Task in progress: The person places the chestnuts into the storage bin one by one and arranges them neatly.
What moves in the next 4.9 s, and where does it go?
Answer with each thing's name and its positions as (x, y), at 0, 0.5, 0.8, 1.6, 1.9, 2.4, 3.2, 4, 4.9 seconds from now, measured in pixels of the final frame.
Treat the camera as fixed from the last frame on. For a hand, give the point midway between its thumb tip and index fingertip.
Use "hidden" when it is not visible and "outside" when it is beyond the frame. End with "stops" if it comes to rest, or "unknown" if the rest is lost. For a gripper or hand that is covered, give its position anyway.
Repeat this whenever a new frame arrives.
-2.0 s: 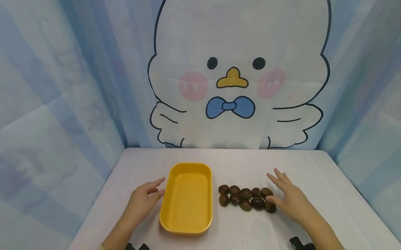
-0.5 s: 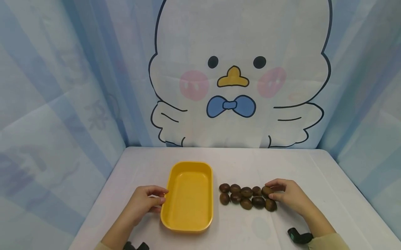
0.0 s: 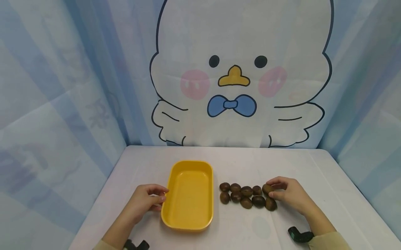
brown chestnut: (268, 189) (260, 181) (250, 176) (222, 166) (212, 165) (198, 165) (183, 167) (182, 176) (180, 177)
right hand: (267, 188) (259, 180) (250, 175) (223, 165) (212, 164) (199, 164) (185, 166) (183, 175) (181, 174)

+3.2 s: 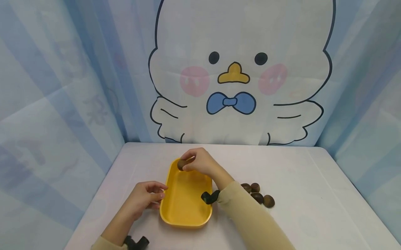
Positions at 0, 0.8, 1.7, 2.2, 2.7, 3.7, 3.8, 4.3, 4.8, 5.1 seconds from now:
brown chestnut: (182, 165) (181, 174) stops
right hand: (184, 164) (182, 172) (180, 172) (181, 167) (181, 164) (199, 171) (202, 171) (219, 171) (236, 171) (243, 170)

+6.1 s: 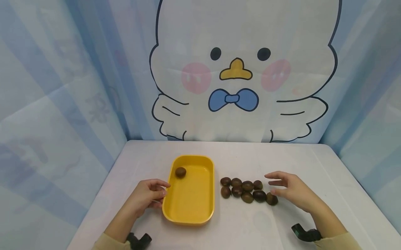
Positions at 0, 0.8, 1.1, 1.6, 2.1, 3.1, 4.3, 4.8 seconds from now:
brown chestnut: (272, 199) (272, 199) (271, 199) (271, 199) (272, 199) (266, 191) (228, 177) (212, 171)
right hand: (267, 183) (270, 193) (269, 194) (270, 197) (269, 199) (264, 189) (228, 175) (210, 170)

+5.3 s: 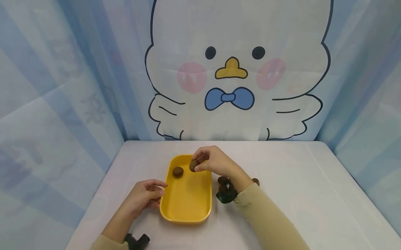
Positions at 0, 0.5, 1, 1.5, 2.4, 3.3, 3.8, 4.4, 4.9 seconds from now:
brown chestnut: (194, 165) (184, 165) (179, 168) (178, 175) (176, 179) stops
right hand: (195, 164) (183, 164) (178, 167) (178, 175) (179, 178) (182, 172) (182, 174) (194, 173) (208, 174)

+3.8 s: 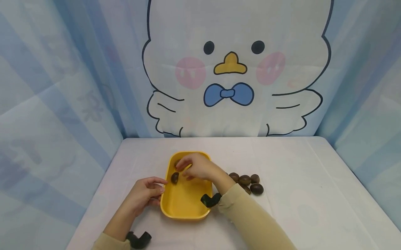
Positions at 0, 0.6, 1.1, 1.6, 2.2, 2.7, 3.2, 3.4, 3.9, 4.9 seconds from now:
right hand: (182, 172) (193, 170) (208, 171) (226, 171) (247, 173) (256, 173) (257, 175) (256, 175) stops

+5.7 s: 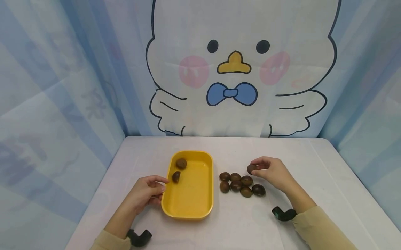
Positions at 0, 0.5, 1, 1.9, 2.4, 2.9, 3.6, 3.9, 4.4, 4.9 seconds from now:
brown chestnut: (252, 169) (235, 162) (214, 159) (180, 167) (176, 178) (179, 180) (178, 182) (177, 187) stops
right hand: (251, 167) (234, 161) (214, 157) (180, 167) (176, 177) (180, 179) (178, 182) (177, 183) (180, 178) (188, 174)

